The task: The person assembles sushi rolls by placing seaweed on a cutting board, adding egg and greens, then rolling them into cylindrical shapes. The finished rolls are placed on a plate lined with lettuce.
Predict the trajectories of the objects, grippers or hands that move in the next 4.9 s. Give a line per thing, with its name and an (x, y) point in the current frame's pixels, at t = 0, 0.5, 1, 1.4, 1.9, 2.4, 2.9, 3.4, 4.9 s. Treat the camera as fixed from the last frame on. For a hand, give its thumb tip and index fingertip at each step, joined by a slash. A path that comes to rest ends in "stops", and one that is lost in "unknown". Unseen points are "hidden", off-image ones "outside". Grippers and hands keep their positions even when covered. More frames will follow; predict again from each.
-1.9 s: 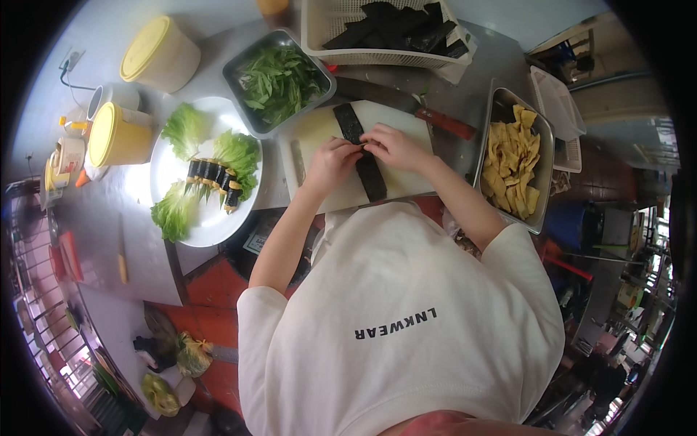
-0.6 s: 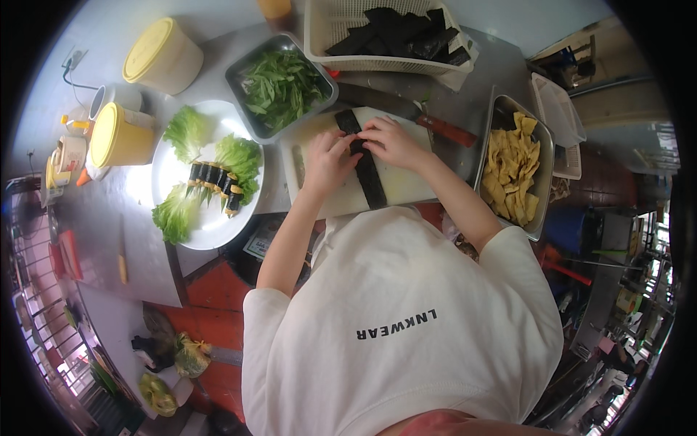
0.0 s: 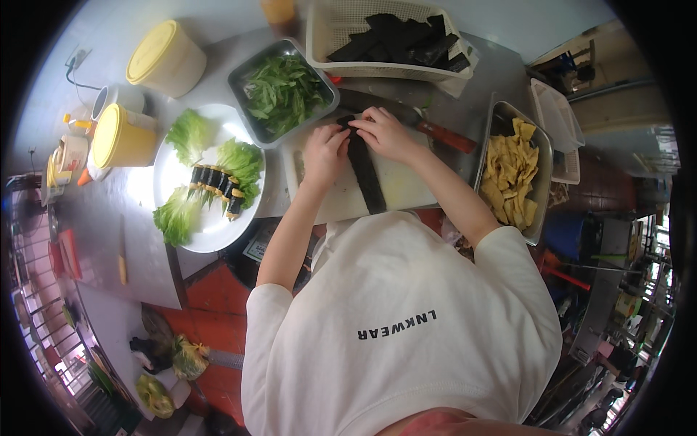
seaweed roll with egg filling: (348, 124) (345, 119) (336, 156) (185, 173) stops
yellow egg slice: hidden hidden hidden hidden hidden (495, 142) (495, 120) (366, 181) (367, 180)
left hand: (347, 141)/(348, 131) (330, 140)/(324, 126) (325, 149)/(332, 149) (184, 174)/(178, 173) (195, 161)/(188, 156) (319, 194)/(324, 189) (333, 199)/(333, 190) (368, 199)/(348, 168) (294, 108)/(284, 104)
right hand: (361, 135)/(354, 126) (352, 126)/(349, 112) (342, 161)/(331, 145) (376, 146)/(371, 129) (530, 152)/(533, 151) (492, 145)/(496, 142) (503, 116)/(503, 114) (367, 175)/(372, 171) (296, 98)/(295, 96)

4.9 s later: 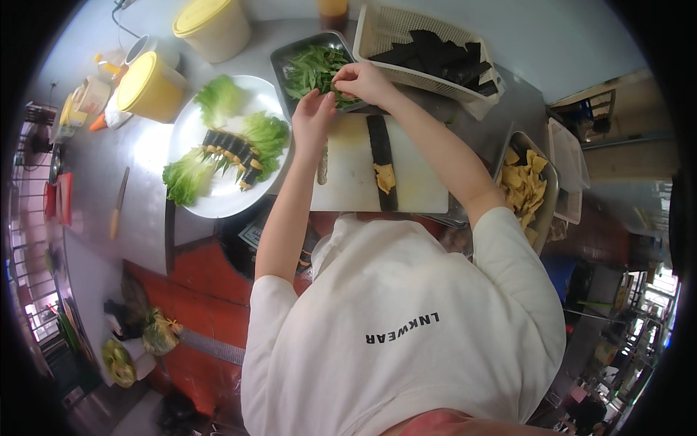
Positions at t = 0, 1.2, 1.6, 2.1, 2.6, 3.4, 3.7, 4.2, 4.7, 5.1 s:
green leafy sprig: (337, 89) (331, 90) (326, 98) (344, 103) (374, 139) (381, 178) (385, 181) stops
left hand: (330, 96)/(320, 91) (319, 94)/(321, 90) (318, 89)/(313, 81) (338, 103)/(338, 94) (376, 146)/(373, 131) (375, 188)/(380, 181) (375, 192)/(380, 183) (374, 198)/(380, 183) (374, 198)/(381, 183) (379, 202)/(380, 183)
right hand: (333, 86)/(333, 85) (331, 77)/(329, 76) (327, 89)/(330, 91) (347, 107)/(348, 101) (385, 151)/(379, 144) (389, 183)/(389, 177) (399, 204)/(398, 196) (395, 212)/(392, 202) (394, 203)/(393, 202) (390, 196)/(392, 194)

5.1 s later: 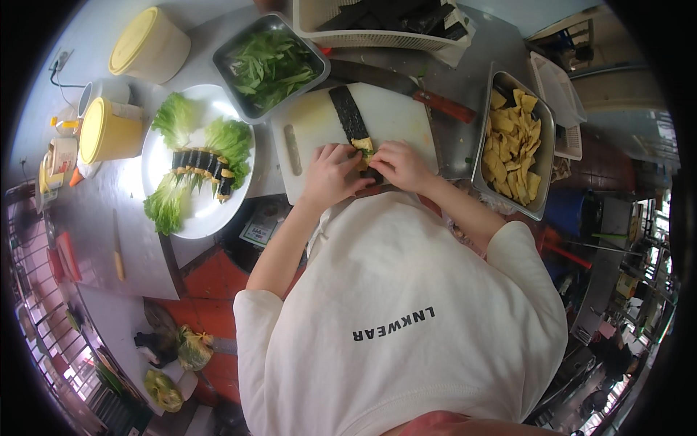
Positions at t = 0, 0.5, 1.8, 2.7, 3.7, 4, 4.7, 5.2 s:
dark seaweed strip: (355, 129) (354, 128) (353, 127) (355, 137) (346, 114) (344, 106) (336, 97) (336, 93)
yellow egg slice: (364, 148) (363, 144) (357, 141) (346, 138) hidden hidden hidden hidden
left hand: (363, 176)/(360, 157) (359, 160)/(358, 157) (357, 152)/(357, 141) (365, 174)/(362, 160) (345, 128)/(346, 119) (342, 120)/(343, 112) (336, 113)/(334, 104) (334, 103)/(333, 96)
right hand: (374, 167)/(376, 165) (374, 169)/(368, 157) (368, 149)/(364, 140) (364, 137)/(360, 132) (358, 124)/(351, 116) (358, 121)/(350, 114) (347, 113)/(342, 107) (347, 109)/(341, 100)

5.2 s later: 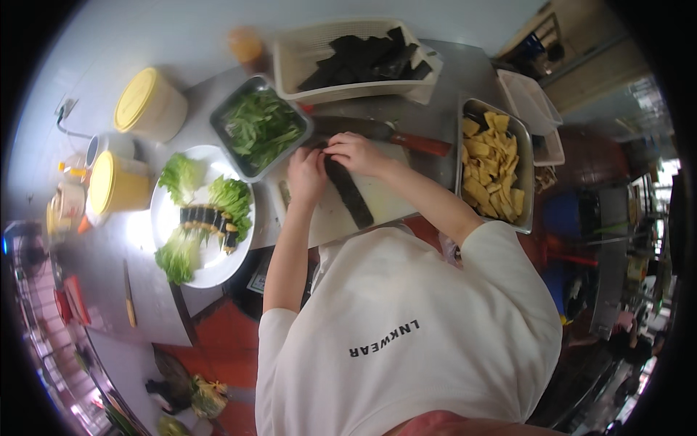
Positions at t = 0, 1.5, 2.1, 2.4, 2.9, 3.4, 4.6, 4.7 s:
dark seaweed strip: (321, 147) (212, 196) (177, 217) stops
yellow egg slice: hidden hidden hidden hidden (468, 127) (476, 99) (350, 194) (350, 194)
left hand: (320, 156)/(319, 149) (214, 200)/(213, 201) (174, 220)/(165, 227) (296, 203)/(293, 190) (347, 207)/(338, 187) (357, 217)/(326, 178) (355, 206)/(328, 181) (352, 204)/(327, 182)
right hand: (333, 160)/(326, 153) (346, 181)/(334, 163) (345, 195)/(334, 177) (335, 196)/(325, 176) (469, 132)/(474, 122) (478, 101)/(479, 97) (294, 127)/(294, 124) (292, 127)/(293, 123)

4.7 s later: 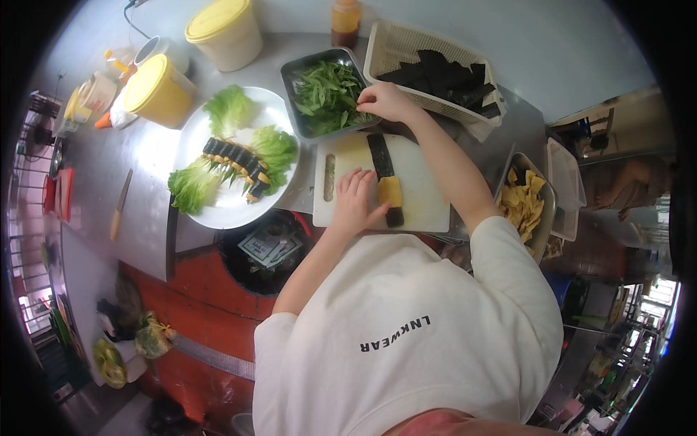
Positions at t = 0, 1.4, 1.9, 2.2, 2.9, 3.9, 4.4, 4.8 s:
green leafy sprig: (355, 106) (385, 193) (387, 192) hidden hidden (391, 194) hidden hidden
left hand: (386, 203)/(373, 173) (383, 206)/(387, 195) (386, 205)/(385, 196) (383, 197)/(382, 194) (389, 203)/(383, 193) (387, 209)/(383, 196) (388, 207)/(381, 198) (384, 192)/(379, 192)
right hand: (360, 109)/(361, 106) (403, 222)/(402, 214) (397, 202)/(396, 194) (396, 208)/(393, 192) (398, 197)/(400, 195) (398, 200)/(400, 198) (397, 192)/(400, 189) (398, 211)/(396, 201)

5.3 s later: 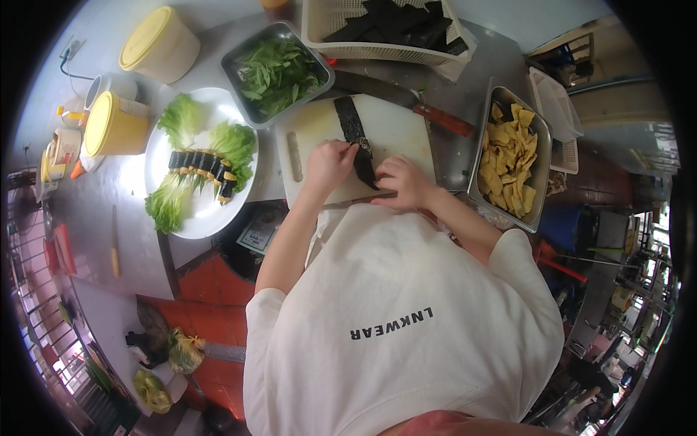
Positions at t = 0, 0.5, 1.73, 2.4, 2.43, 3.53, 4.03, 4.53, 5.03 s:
left hand: (356, 148)/(349, 152) (356, 153)/(352, 148) (366, 190)/(367, 181) (353, 158)/(353, 146) (353, 157)/(353, 146) (351, 151)/(353, 142) (349, 141)/(349, 135) (349, 144)/(349, 135) (352, 150)/(351, 136)
right hand: (378, 194)/(382, 186) (366, 164)/(365, 154) (365, 156)/(361, 147) (371, 172)/(367, 164) (371, 175)/(368, 168) (360, 147)/(358, 140) (364, 144)/(357, 137) (363, 145)/(359, 135) (370, 184)/(373, 178)

